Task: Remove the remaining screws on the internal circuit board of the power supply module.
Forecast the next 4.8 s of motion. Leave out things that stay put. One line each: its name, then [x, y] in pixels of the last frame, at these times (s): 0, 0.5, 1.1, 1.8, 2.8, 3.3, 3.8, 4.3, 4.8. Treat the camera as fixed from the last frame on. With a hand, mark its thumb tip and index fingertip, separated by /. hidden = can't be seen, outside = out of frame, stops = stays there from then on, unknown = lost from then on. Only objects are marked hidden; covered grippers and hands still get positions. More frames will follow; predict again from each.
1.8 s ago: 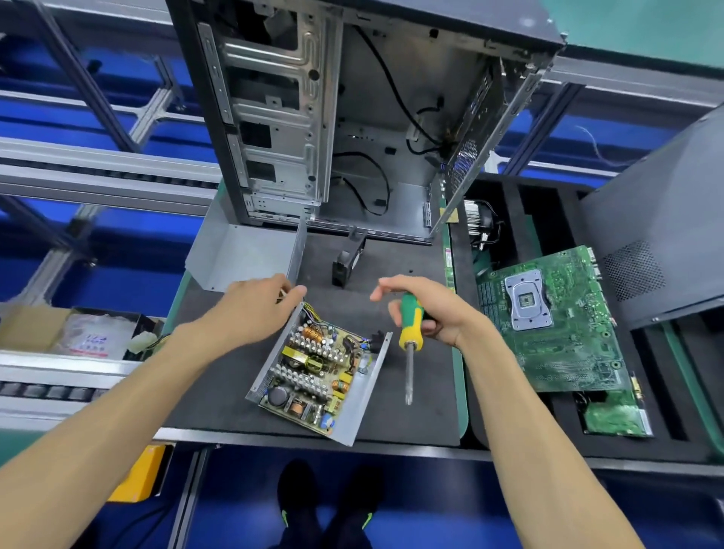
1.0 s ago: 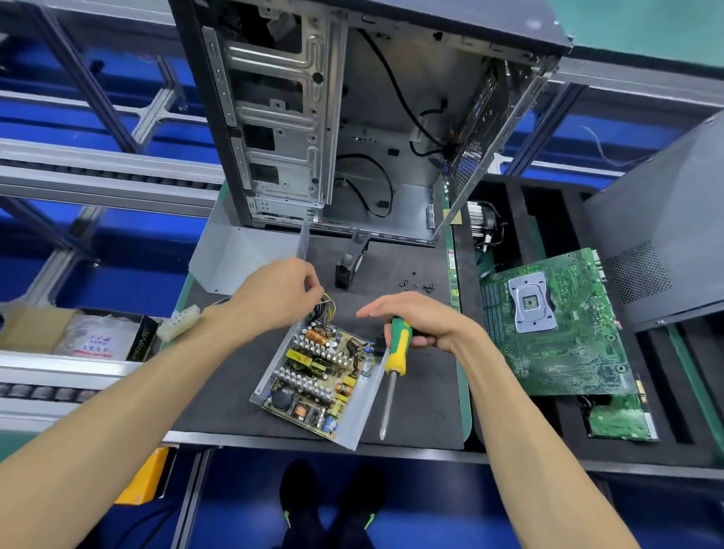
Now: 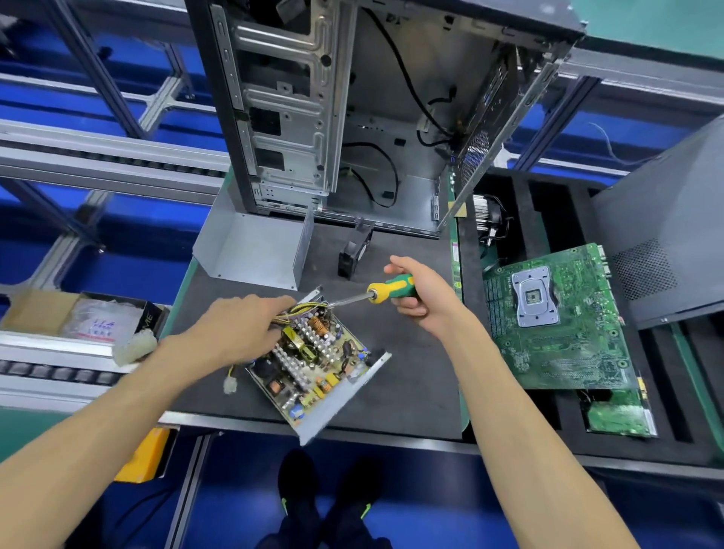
green and yellow screwdriver: [372, 294] [378, 292] [370, 282] [385, 298] [376, 291] [375, 292] [365, 290] [358, 285] [356, 291]
power supply circuit board with wires: [308, 364] [297, 350] stops
perforated metal power supply base: [319, 375] [297, 361] stops
left hand: [278, 322]/[295, 301] [301, 305]/[319, 287] [339, 292]/[311, 284] [327, 312]/[321, 296] [313, 316]/[329, 322] [315, 314]/[318, 321] stops
right hand: [391, 263]/[388, 275] [404, 264]/[405, 280] [408, 260]/[412, 266] [416, 262]/[422, 268] [395, 263]/[405, 265] [390, 267]/[399, 270] [378, 263]/[380, 259] [364, 248]/[359, 245] [364, 254]/[360, 256]

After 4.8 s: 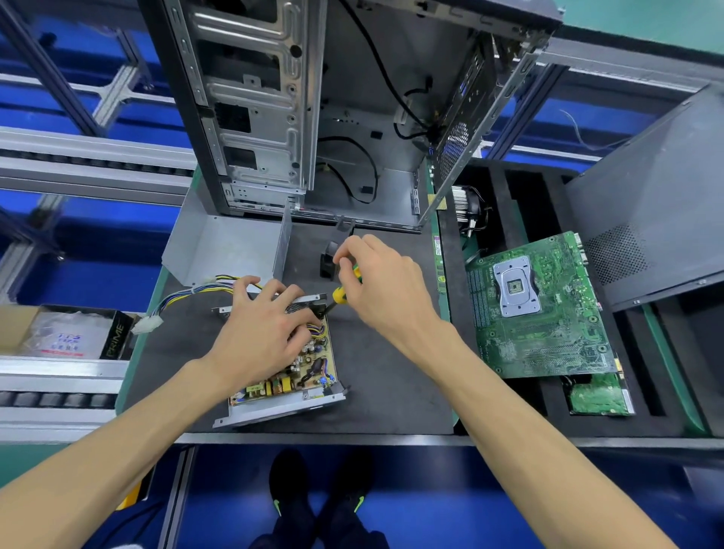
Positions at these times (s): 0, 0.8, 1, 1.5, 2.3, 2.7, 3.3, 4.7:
right hand: [347, 256]/[343, 257] [344, 263]/[341, 266] [344, 262]/[340, 265] [348, 260]/[346, 265] [346, 257]/[346, 260] [344, 259]/[341, 260] [346, 258]/[342, 259] [311, 262]/[313, 223]

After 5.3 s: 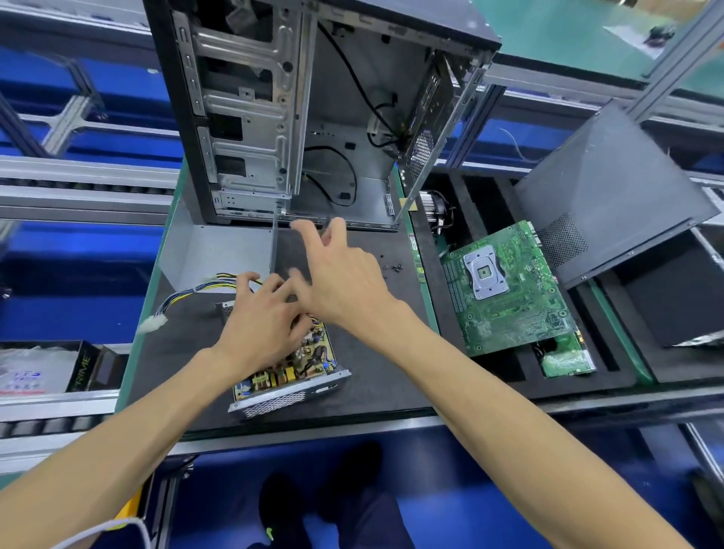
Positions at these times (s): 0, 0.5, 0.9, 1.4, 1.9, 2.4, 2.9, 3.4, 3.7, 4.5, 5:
green and yellow screwdriver: hidden hidden hidden [322, 289] [320, 279] [318, 269] [322, 284] [322, 267] stops
right hand: [300, 266]/[303, 226] [309, 272]/[302, 231] [307, 270]/[309, 227] [324, 250]/[327, 225] [302, 258]/[309, 227] [309, 267]/[306, 230] [315, 243]/[325, 231] [309, 262]/[306, 224] [312, 266]/[302, 222] [307, 252]/[322, 227] [314, 275]/[307, 239]

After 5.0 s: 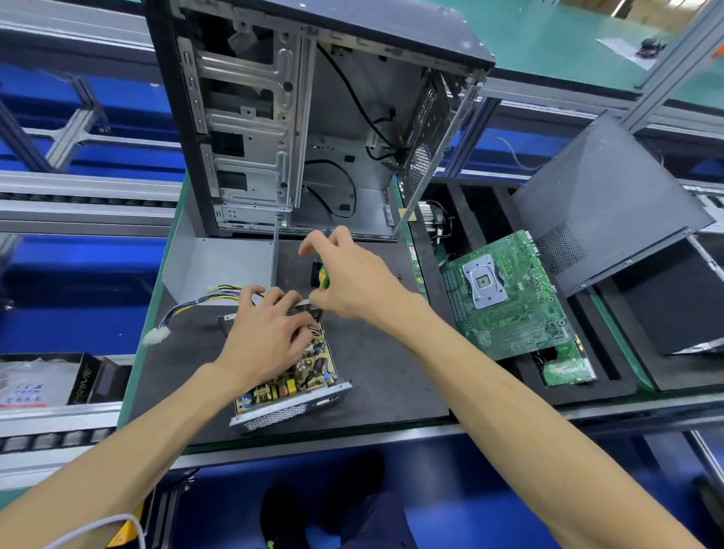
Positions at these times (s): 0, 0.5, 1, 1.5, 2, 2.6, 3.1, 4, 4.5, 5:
right hand: [315, 288]/[307, 253] [320, 261]/[322, 257] [323, 281]/[329, 257] [331, 282]/[341, 259] [329, 284]/[337, 261] [330, 287]/[338, 264] [329, 287]/[335, 265] [309, 270]/[318, 259] [319, 275]/[321, 249] [324, 277]/[331, 264]

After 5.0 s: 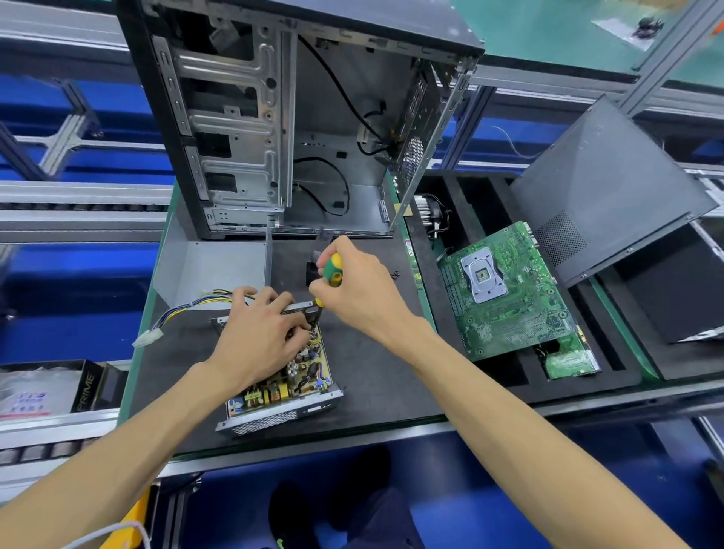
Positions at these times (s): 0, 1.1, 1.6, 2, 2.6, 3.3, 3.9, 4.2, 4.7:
green and yellow screwdriver: [328, 284] [348, 299] [365, 296] [388, 317] [382, 368] [379, 365] [417, 328] [413, 324] [358, 315]
left hand: [297, 324]/[294, 331] [319, 326]/[296, 333] [312, 331]/[301, 331] [316, 336]/[305, 337] [316, 334]/[306, 335] [317, 333]/[307, 334] [327, 307]/[316, 314] [332, 300]/[324, 306] [307, 305]/[306, 295]
right hand: [317, 279]/[323, 264] [342, 275]/[350, 264] [355, 279]/[358, 271] [366, 267]/[372, 266] [328, 327]/[321, 329] [324, 328]/[319, 327] [381, 287]/[374, 288] [368, 285]/[373, 288] [339, 313]/[345, 295]

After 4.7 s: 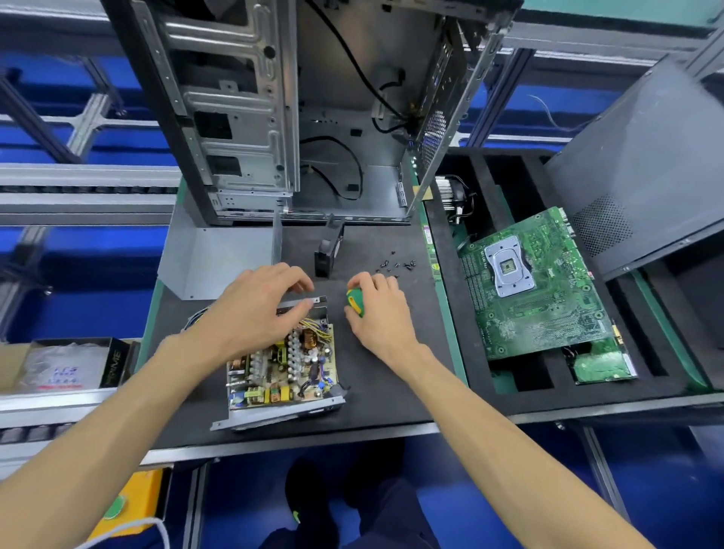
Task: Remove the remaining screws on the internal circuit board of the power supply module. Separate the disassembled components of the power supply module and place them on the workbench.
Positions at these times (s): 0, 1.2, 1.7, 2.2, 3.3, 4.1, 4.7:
green and yellow screwdriver: [364, 315] [376, 324] stops
power supply circuit board with wires: [281, 364] [307, 383] [310, 385] [321, 359] [307, 377] [203, 334] [242, 369]
perforated metal power supply base: [281, 376] [318, 390] [322, 394] [319, 401] [299, 400] [306, 376] [362, 361]
left hand: [311, 301]/[311, 290] [288, 349]/[265, 313] [305, 395]/[331, 337] [300, 377]/[302, 313] [293, 399]/[280, 324] [173, 354]/[160, 270] [250, 369]/[248, 313]
right hand: [349, 306]/[355, 288] [352, 339]/[373, 321] [355, 345]/[364, 333] [364, 338]/[363, 319] [334, 330]/[340, 315] [352, 307]/[363, 323] [416, 302]/[426, 325]

